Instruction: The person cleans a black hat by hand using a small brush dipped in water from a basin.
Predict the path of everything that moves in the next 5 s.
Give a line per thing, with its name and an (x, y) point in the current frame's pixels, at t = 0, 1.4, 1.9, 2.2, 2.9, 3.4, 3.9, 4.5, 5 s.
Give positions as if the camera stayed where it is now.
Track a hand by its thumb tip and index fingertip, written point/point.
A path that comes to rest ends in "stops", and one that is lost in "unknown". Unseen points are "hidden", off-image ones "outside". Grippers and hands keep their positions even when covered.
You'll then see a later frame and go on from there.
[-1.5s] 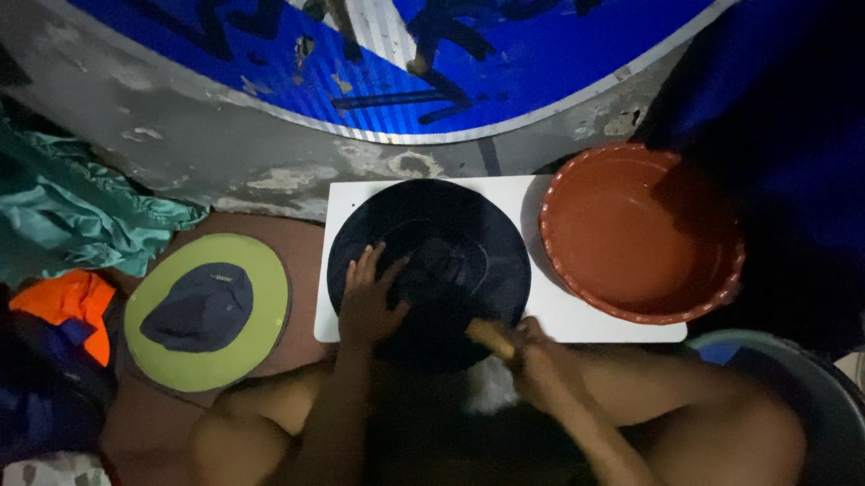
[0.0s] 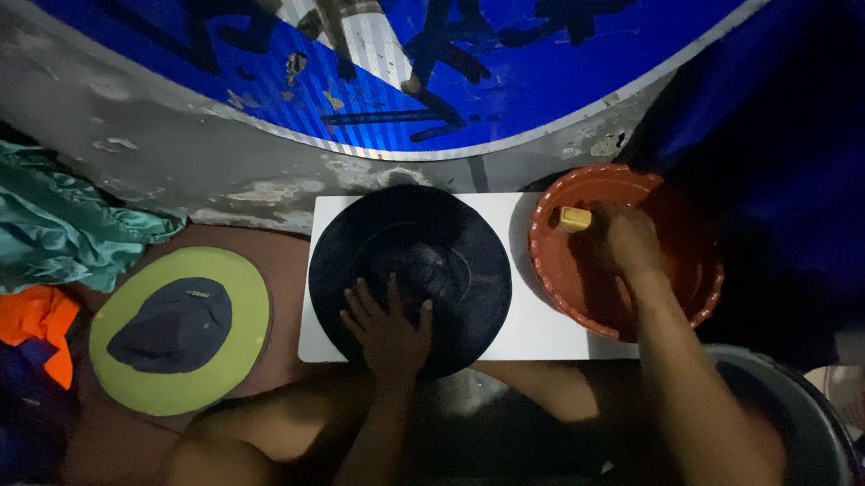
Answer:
small wooden scrub brush: (581, 219) (609, 193) (473, 301) (465, 324) (481, 291) (491, 289) (487, 323) (458, 354) (463, 354)
right hand: (601, 223)/(593, 215) (597, 216)/(619, 192) (467, 321)/(484, 292) (452, 353)/(470, 309) (477, 313)/(499, 279) (478, 314)/(504, 277) (487, 354)/(497, 312) (470, 353)/(463, 335) (476, 345)/(471, 335)

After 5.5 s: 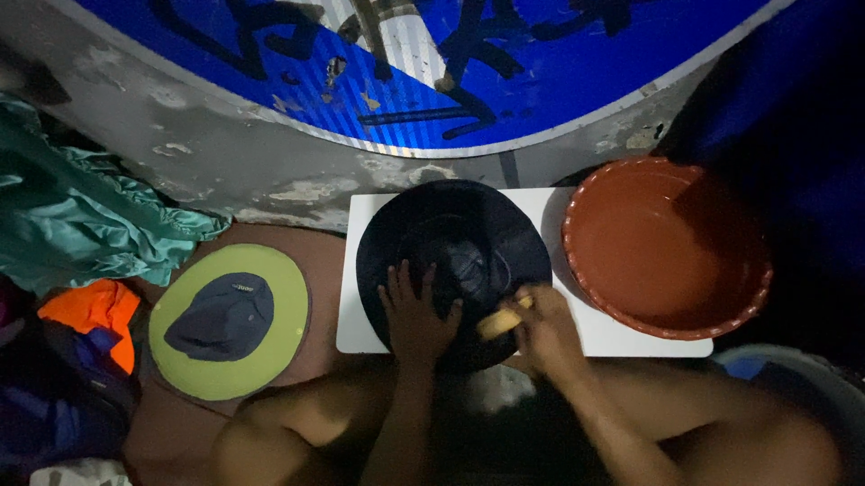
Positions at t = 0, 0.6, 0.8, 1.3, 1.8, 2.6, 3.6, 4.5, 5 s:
small wooden scrub brush: (504, 319) (521, 312) (481, 348) (492, 343) (496, 333) (501, 327) (491, 353) (503, 346) (513, 330)
left hand: (460, 302)/(433, 265) (458, 303)/(433, 268) (457, 304)/(432, 267) (458, 304)/(432, 270) (463, 316)/(434, 271) (456, 308)/(438, 280) stops
right hand: (518, 328)/(503, 304) (533, 327)/(519, 299) (502, 353)/(484, 329) (510, 355)/(486, 327) (498, 351)/(494, 316) (509, 341)/(508, 315) (499, 367)/(495, 338) (511, 353)/(491, 335) (521, 344)/(509, 320)

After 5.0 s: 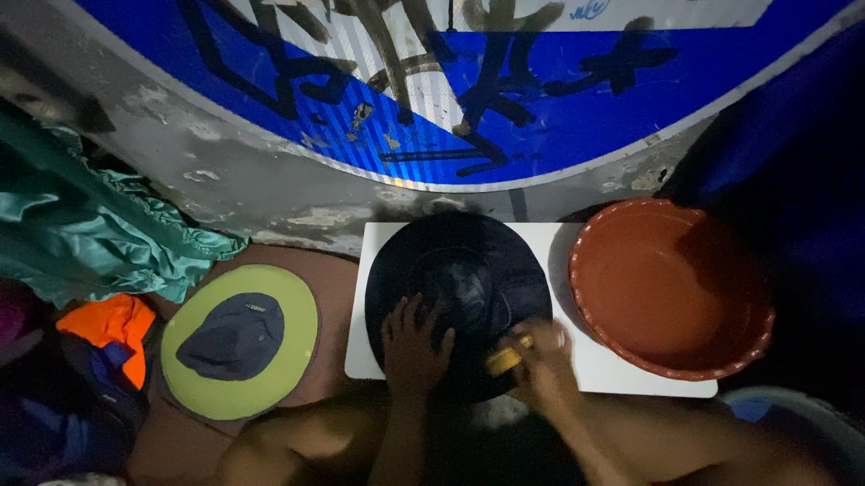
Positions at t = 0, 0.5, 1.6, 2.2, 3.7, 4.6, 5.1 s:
small wooden scrub brush: (511, 355) (526, 342) (490, 378) (510, 360) (512, 355) (510, 352) (499, 365)
right hand: (518, 370)/(507, 345) (530, 351)/(524, 325) (496, 372)/(502, 337) (514, 366)/(506, 333) (515, 375)/(506, 335) (514, 372)/(503, 338) (498, 385)/(488, 344)

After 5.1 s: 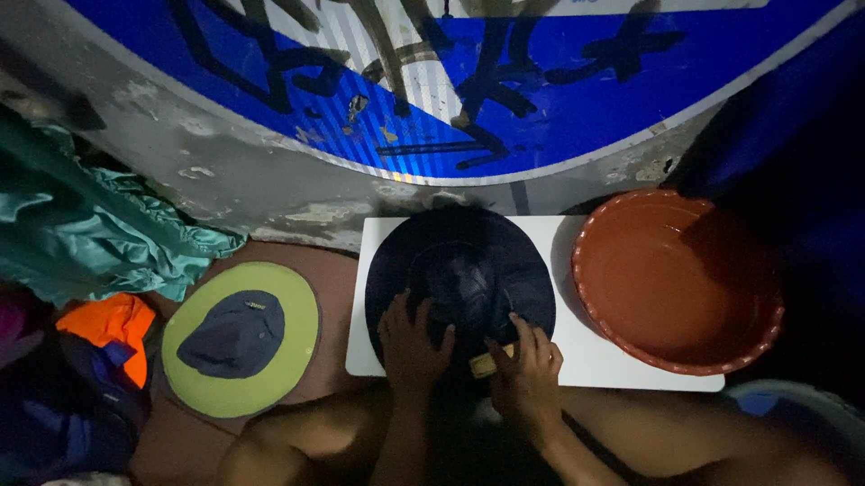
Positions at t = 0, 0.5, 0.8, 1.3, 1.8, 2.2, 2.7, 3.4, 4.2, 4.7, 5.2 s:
small wooden scrub brush: (497, 360) (505, 357) (520, 338) (518, 334) (510, 341) (525, 332) (532, 330) (514, 357) (515, 362) (507, 355) (538, 321)
right hand: (497, 381)/(486, 340) (499, 383)/(487, 346) (517, 359)/(505, 323) (518, 378)/(498, 324) (512, 360)/(503, 327) (523, 351)/(510, 324) (527, 355)/(508, 325) (478, 387)/(481, 365) (481, 391)/(486, 372) (481, 395)/(480, 377) (504, 358)/(506, 334)

